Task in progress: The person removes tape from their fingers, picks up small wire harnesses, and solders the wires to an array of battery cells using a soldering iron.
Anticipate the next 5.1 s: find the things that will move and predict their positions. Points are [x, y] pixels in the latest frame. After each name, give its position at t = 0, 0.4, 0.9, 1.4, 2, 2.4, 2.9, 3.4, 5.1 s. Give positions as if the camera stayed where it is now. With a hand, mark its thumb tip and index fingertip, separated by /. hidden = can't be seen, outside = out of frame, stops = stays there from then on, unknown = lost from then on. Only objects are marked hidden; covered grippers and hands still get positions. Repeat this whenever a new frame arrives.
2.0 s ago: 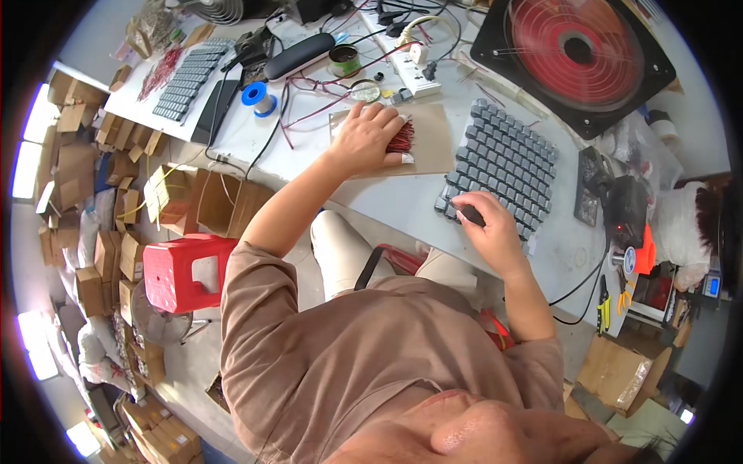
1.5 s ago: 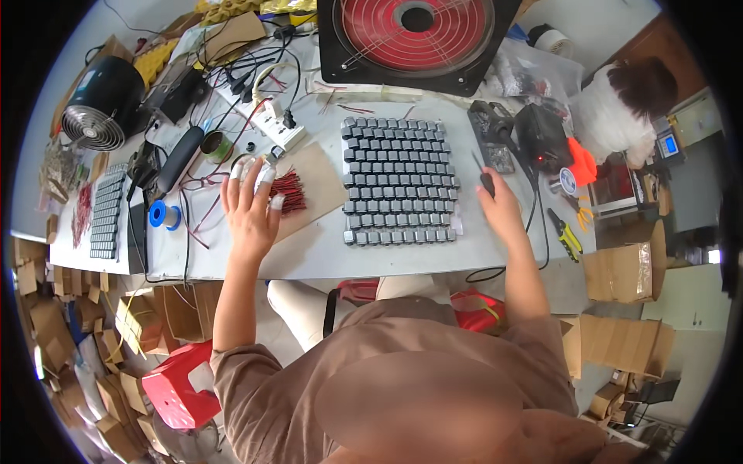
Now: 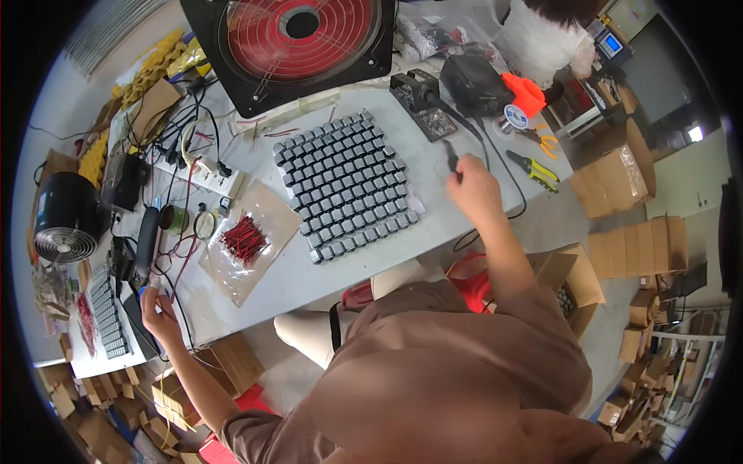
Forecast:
purple-framed eyeglasses: [174, 258] [174, 282] [273, 249] [368, 288] [435, 384] [496, 421] [500, 434] hidden hidden
square black and red fan: [301, 24] [301, 24] [301, 24] [301, 24] [301, 24] [301, 24] [301, 24] [301, 24] [322, 68]
left hand: [158, 293]/[154, 286] [146, 282]/[138, 270] [251, 262]/[236, 234] [334, 391]/[344, 388] outside outside unknown
right hand: [456, 173]/[464, 167] [372, 218]/[363, 192] [314, 287]/[294, 260] [444, 254]/[455, 264] [607, 370]/[628, 360] [648, 358]/[673, 355] [671, 348]/[693, 355] [627, 143]/[626, 136] [401, 55]/[404, 34]

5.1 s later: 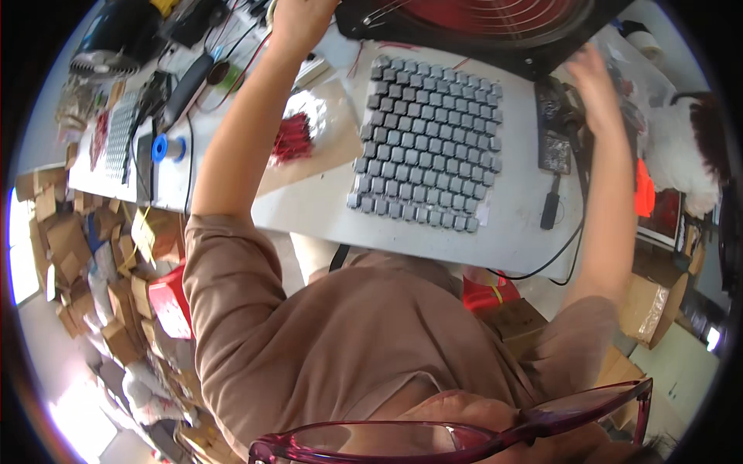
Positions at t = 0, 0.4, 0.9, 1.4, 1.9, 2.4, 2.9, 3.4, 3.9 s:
square black and red fan: [482, 12] outside stops
soldering iron: [579, 151] [579, 151] [574, 159] [582, 218] [516, 157] [568, 187] [576, 156] [573, 138] [574, 161]
left hand: outside [312, 221]/[319, 212] [354, 246]/[345, 239] [294, 168]/[296, 158] [294, 166]/[297, 152] [337, 189]/[348, 133] [337, 179]/[378, 134] [326, 165]/[400, 137] [346, 172]/[418, 164]
right hand: [568, 60]/[583, 42] [548, 239]/[544, 228] [586, 148]/[581, 148] [595, 224]/[587, 226] [545, 169]/[535, 153] [576, 205]/[578, 176] [575, 144]/[576, 133] [563, 143]/[559, 135] [402, 198]/[401, 192]

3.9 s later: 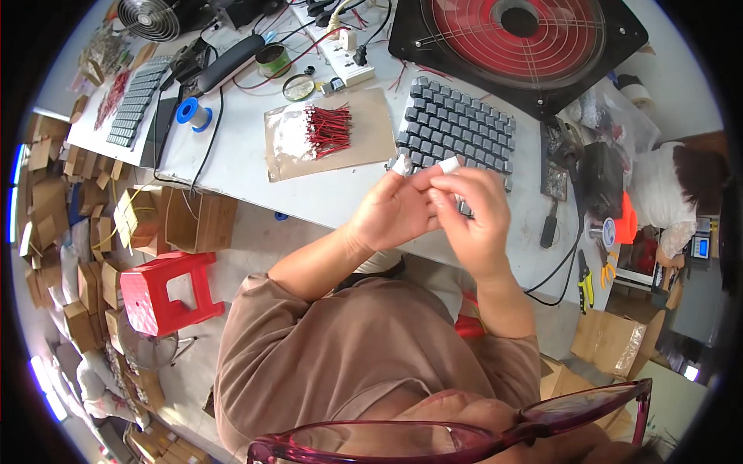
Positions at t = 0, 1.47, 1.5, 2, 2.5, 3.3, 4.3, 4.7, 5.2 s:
white tape strips: hidden [374, 282] [366, 285] [311, 236] [291, 267] [281, 237] [291, 241] [306, 258] [294, 195]
left hand: [393, 161]/[456, 167] [377, 278]/[387, 216] [369, 277]/[375, 216] [178, 235]/[204, 198] [206, 240]/[229, 205] [273, 252]/[291, 246] [282, 258]/[290, 239] [287, 302]/[303, 272] [237, 293]/[249, 291]
right hand: [442, 192]/[446, 182] [376, 288]/[396, 279] [371, 293]/[392, 287] [344, 259]/[330, 250] [304, 282]/[311, 278] [300, 252]/[294, 244] [292, 248]/[305, 252] [322, 253]/[322, 244] [310, 208]/[313, 207]

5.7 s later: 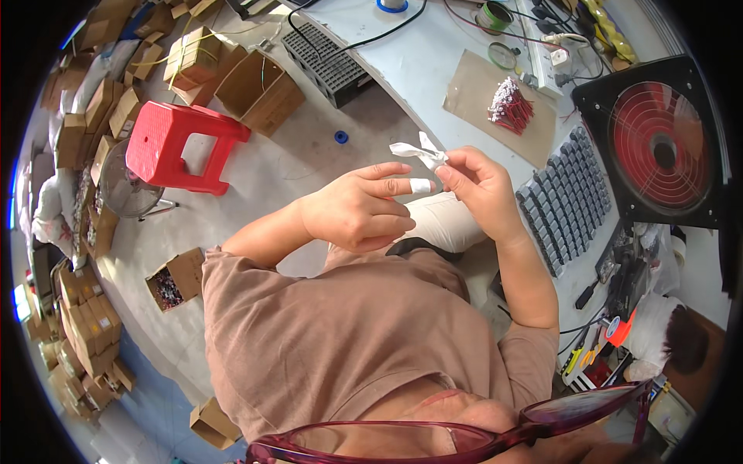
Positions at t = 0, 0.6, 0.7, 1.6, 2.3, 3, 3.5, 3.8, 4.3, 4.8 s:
white tape strips: [424, 152] [411, 202] [412, 199] [420, 160] [490, 176] [466, 157] [464, 175] [466, 194] hidden hidden
left hand: [395, 229]/[407, 226] [387, 237]/[400, 232] [390, 236]/[395, 231] [397, 209]/[407, 200] [345, 147]/[341, 129] [457, 158]/[469, 156] [462, 183]/[472, 161] [450, 190]/[464, 184] [459, 176]/[491, 174] [399, 176]/[434, 116]
right hand: [442, 173]/[443, 169] [426, 217]/[428, 207] [426, 218]/[429, 206] [428, 175]/[426, 187] [499, 195]/[508, 194] [469, 171]/[474, 176] [475, 175]/[491, 169] [474, 198]/[483, 183] [484, 153]/[493, 112] [409, 200]/[434, 112]

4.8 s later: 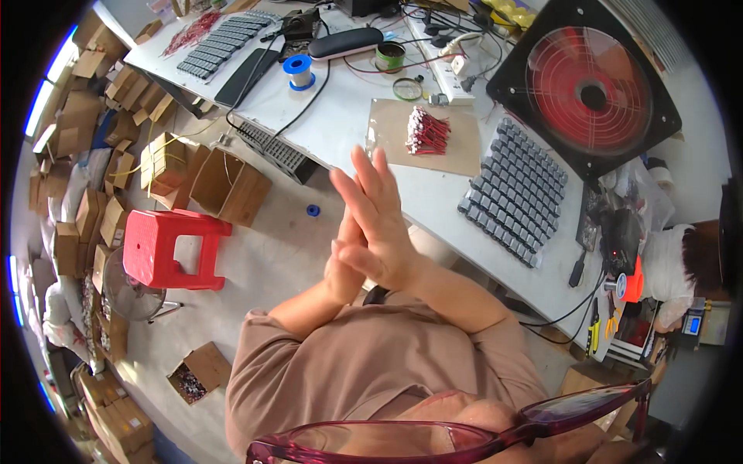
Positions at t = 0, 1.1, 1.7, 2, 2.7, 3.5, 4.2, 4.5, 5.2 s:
soldering iron: [601, 235] [609, 241] [562, 233] [548, 225] stops
small red and black wire harness: hidden hidden hidden hidden hidden hidden [418, 158] [406, 145] [391, 171]
left hand: [327, 233]/[351, 172] [424, 164]/[431, 158] [438, 167]/[447, 159] [424, 144]/[426, 134] [405, 147]/[416, 141] [416, 150]/[426, 145] [418, 158]/[419, 151] [393, 153]/[401, 144] [378, 172]/[386, 169]
right hand: [342, 249]/[340, 171] [615, 254]/[614, 244] [572, 262]/[567, 235] [540, 256]/[543, 239] [546, 257]/[549, 238] [546, 255]/[549, 237] [545, 254]/[549, 238] [547, 256]/[550, 237] [551, 255]/[555, 238]

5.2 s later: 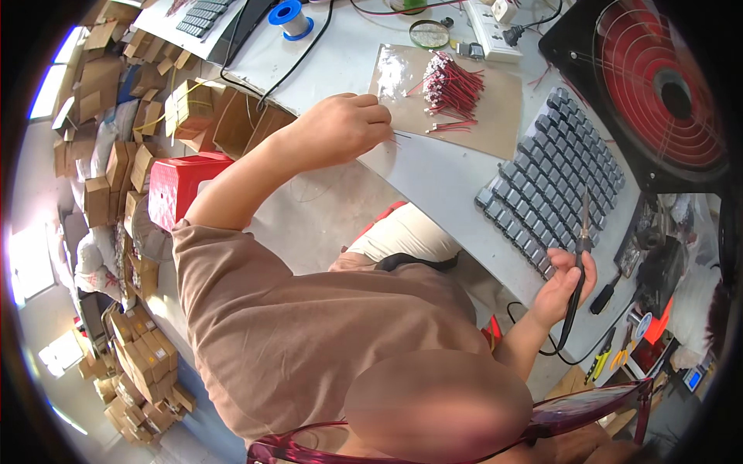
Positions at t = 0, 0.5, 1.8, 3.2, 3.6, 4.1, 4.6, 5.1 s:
soldering iron: [583, 247] [565, 261] [543, 249] [529, 263] [525, 263] [537, 265] [538, 256] [527, 252]
small red and black wire harness: [395, 138] [453, 204] [476, 203] [481, 210] stops
left hand: [380, 138]/[388, 135] [444, 207]/[446, 201] [466, 210]/[467, 209] [472, 215]/[474, 216] stops
right hand: [576, 273]/[588, 252] [557, 315]/[564, 268] [552, 258]/[557, 248] [536, 269]/[546, 268] [526, 272]/[541, 269] [540, 273]/[552, 267] [547, 260]/[555, 255] [533, 257]/[545, 254]

